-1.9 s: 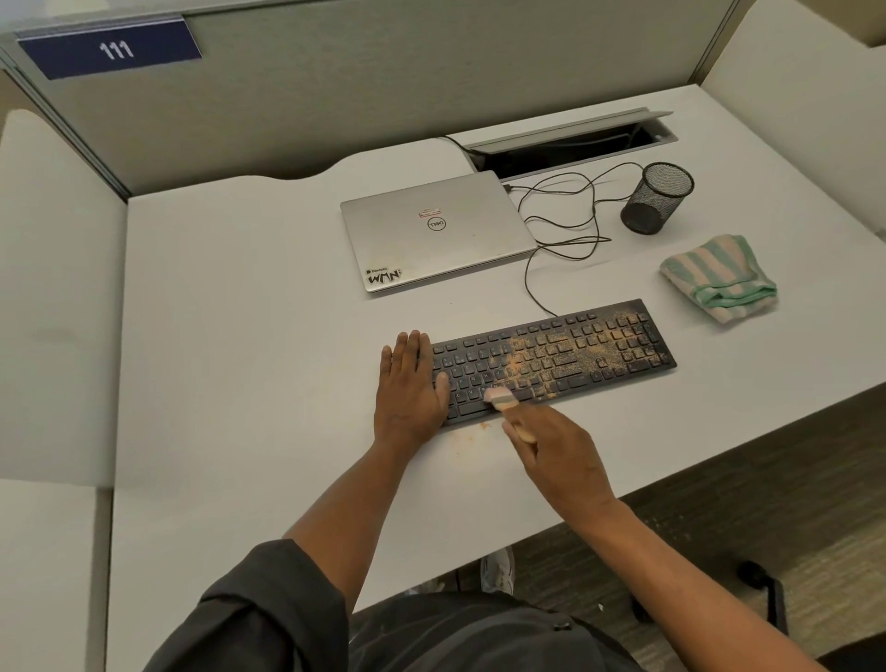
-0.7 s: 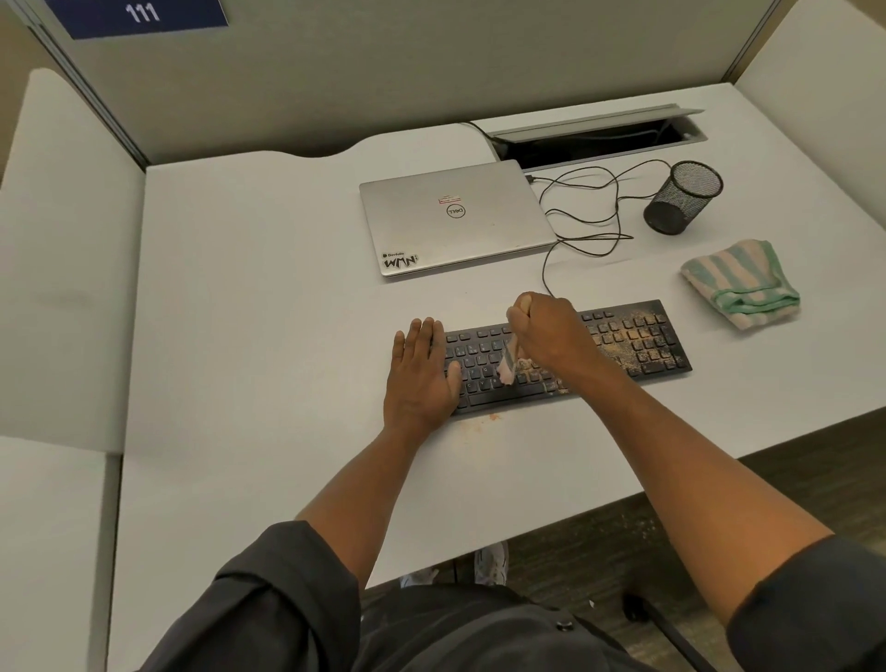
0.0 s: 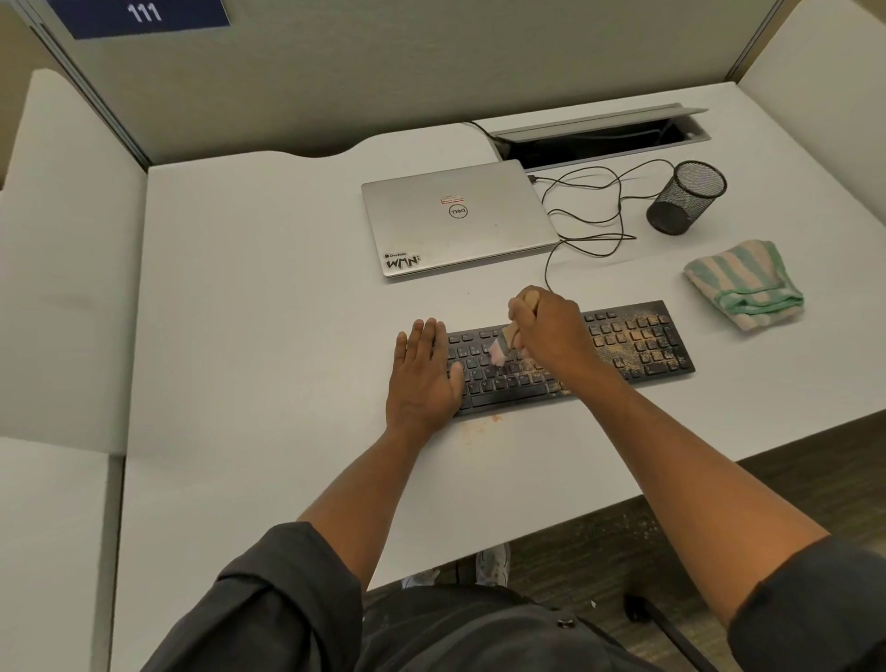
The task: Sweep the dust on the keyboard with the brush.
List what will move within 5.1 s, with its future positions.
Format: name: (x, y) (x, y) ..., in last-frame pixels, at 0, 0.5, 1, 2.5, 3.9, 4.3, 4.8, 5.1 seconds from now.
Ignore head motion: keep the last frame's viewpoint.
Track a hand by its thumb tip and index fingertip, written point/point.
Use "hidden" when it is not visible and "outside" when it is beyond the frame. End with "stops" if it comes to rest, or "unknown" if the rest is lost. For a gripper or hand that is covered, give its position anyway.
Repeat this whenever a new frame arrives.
small wooden-handled brush with pink bristles: (511, 338) (494, 349) (511, 341) (521, 396) (533, 363) (533, 371) (537, 369) (542, 360)
right hand: (516, 299)/(513, 320) (503, 322)/(499, 339) (523, 322)/(516, 335) (535, 416)/(528, 407) (540, 335)/(538, 353) (541, 337)/(539, 356) (554, 345)/(546, 359) (556, 332)/(549, 345)

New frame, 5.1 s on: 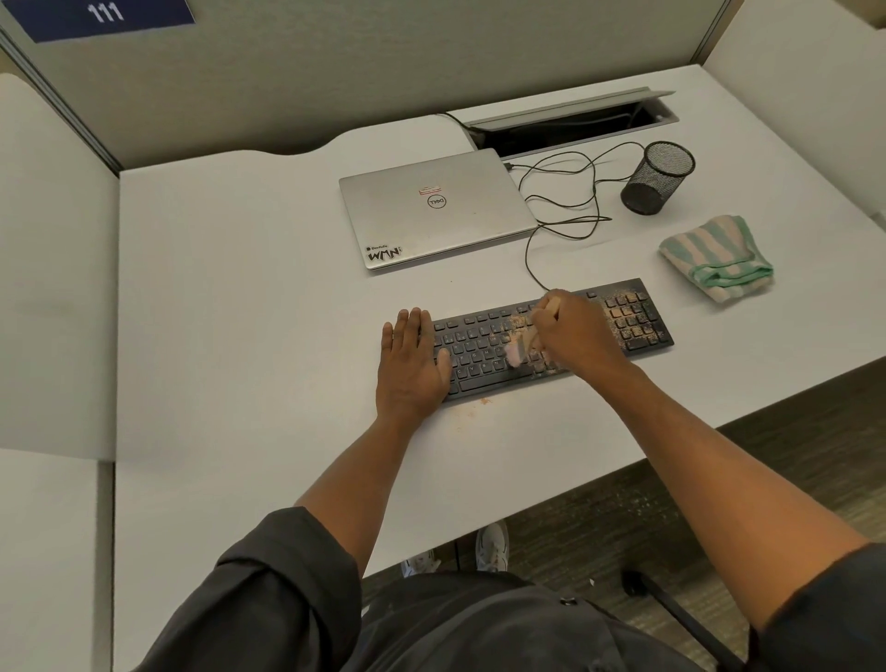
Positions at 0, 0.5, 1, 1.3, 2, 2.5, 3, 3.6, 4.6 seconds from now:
small wooden-handled brush with pink bristles: (526, 339) (505, 341) (520, 338) (517, 343) (510, 342) (513, 341) (519, 347) (501, 345) (507, 328)
right hand: (538, 312)/(532, 325) (521, 323)/(518, 330) (519, 319)/(532, 326) (516, 325)/(530, 327) (513, 323)/(525, 328) (514, 326)/(527, 329) (524, 336)/(529, 334) (509, 334)/(505, 347) (524, 310)/(516, 317)

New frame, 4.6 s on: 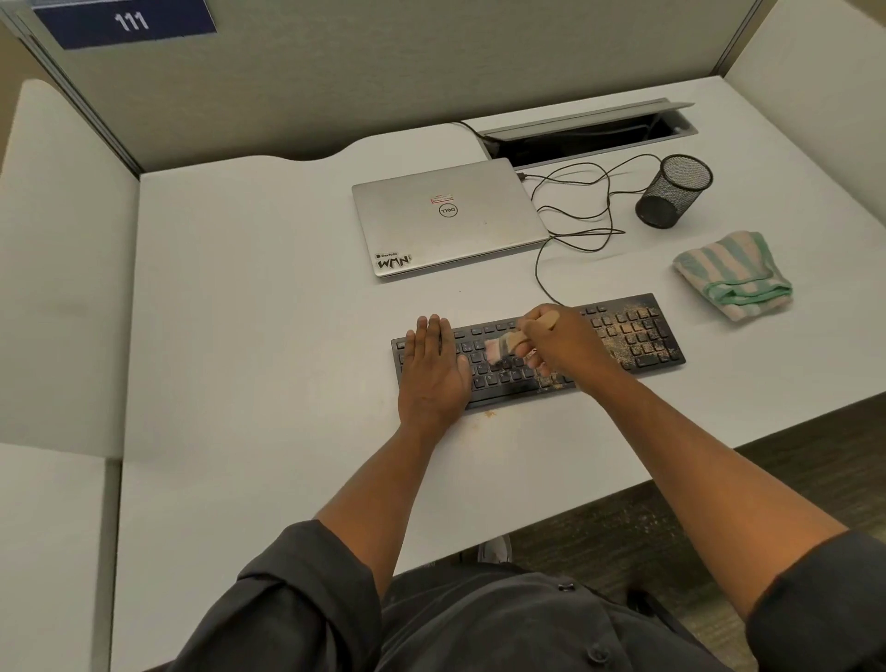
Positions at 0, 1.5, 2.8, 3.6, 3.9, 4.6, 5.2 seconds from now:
small wooden-handled brush with pink bristles: (514, 341) (510, 326) (516, 353) (521, 366) (501, 356) (509, 350) (522, 361)
right hand: (532, 323)/(523, 331) (512, 313)/(509, 327) (508, 322)/(515, 341) (514, 338)/(520, 358) (497, 343)/(501, 355) (506, 341)/(506, 351) (533, 341)/(533, 345)

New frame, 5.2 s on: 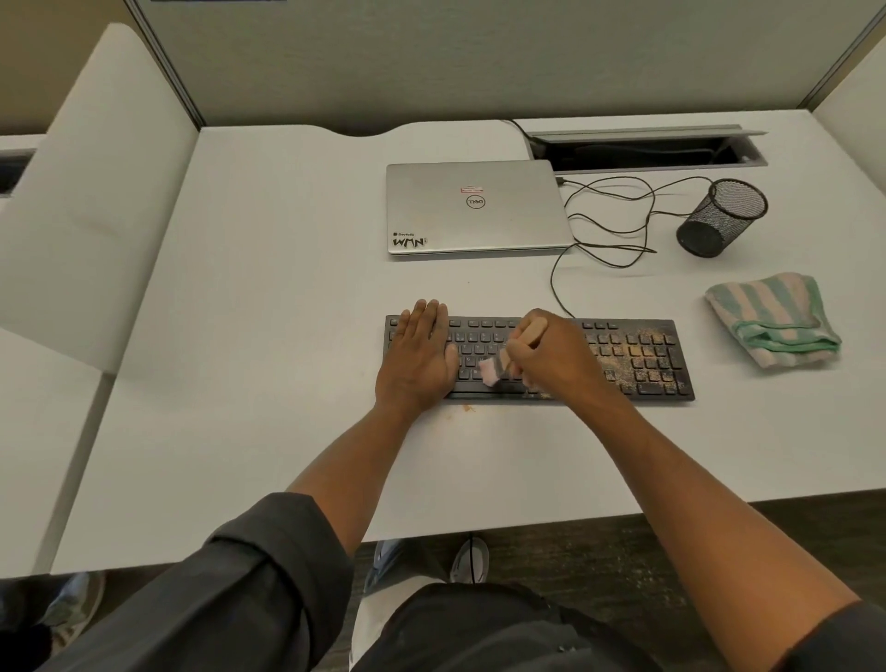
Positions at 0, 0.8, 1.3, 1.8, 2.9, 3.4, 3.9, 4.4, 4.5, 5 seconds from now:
small wooden-handled brush with pink bristles: (507, 358) (510, 336) (500, 359) (508, 360) (515, 297) (529, 306) (524, 331) (514, 328) (507, 308) (512, 305)
right hand: (521, 339)/(521, 343) (524, 324)/(517, 334) (508, 382)/(488, 359) (519, 389)/(508, 359) (536, 272)/(528, 288) (549, 283)/(541, 298) (537, 295)/(537, 315) (524, 288)/(523, 308) (520, 282)/(517, 303) (518, 288)/(516, 304)

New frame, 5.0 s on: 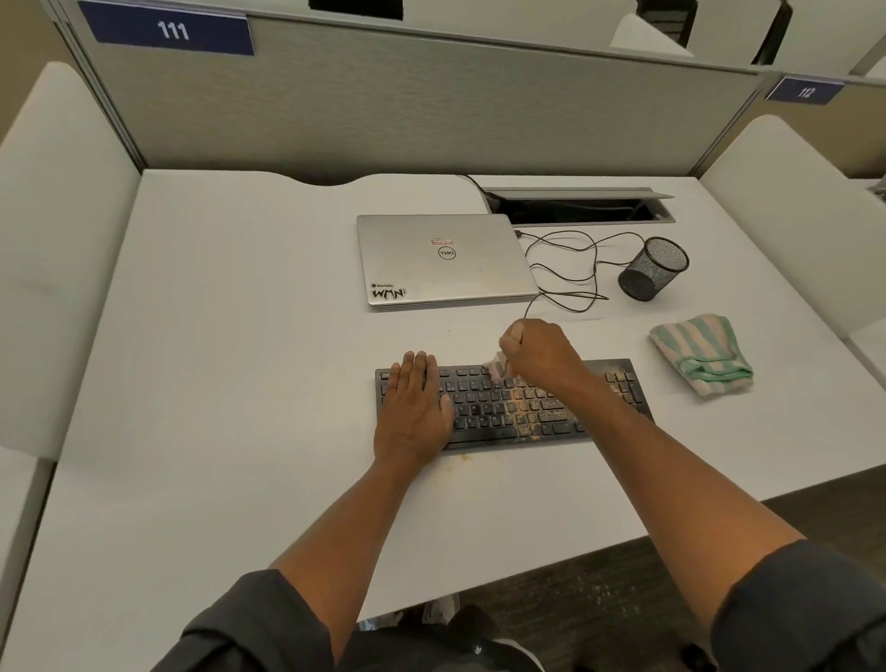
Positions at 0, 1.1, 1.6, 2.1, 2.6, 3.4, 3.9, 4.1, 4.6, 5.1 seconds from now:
small wooden-handled brush with pink bristles: (504, 356) (511, 378) (509, 376) (499, 383) (507, 398) (493, 405) (486, 396) (487, 391) (485, 385) (491, 414)
right hand: (510, 341)/(507, 355) (512, 351)/(514, 367) (508, 350)/(513, 363) (505, 357)/(506, 369) (511, 377)/(514, 391) (501, 380)/(503, 402) (495, 364)/(493, 390) (500, 356)/(496, 381) (494, 388)/(481, 389) (501, 440)/(488, 416)

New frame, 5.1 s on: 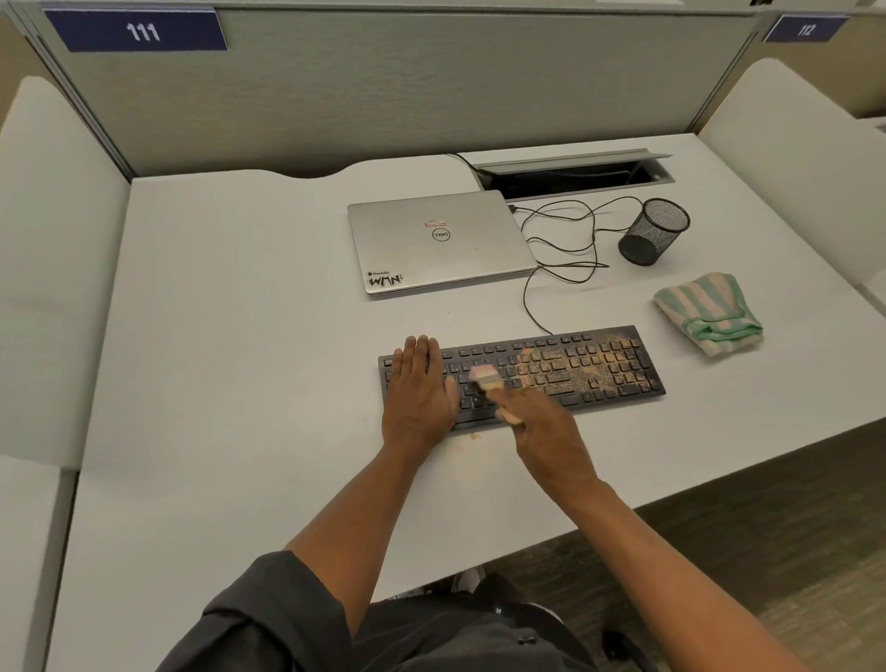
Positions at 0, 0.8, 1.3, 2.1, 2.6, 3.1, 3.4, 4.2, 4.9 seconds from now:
small wooden-handled brush with pink bristles: (496, 391) (499, 381) (502, 385) (532, 314) (528, 340) (529, 357) (514, 365) (537, 365) (556, 367)
right hand: (508, 416)/(493, 393) (514, 405)/(497, 381) (521, 404)/(506, 382) (546, 292)/(536, 311) (538, 316)/(532, 335) (532, 324)/(531, 347) (509, 346)/(512, 359) (533, 350)/(532, 363) (551, 346)/(553, 363)

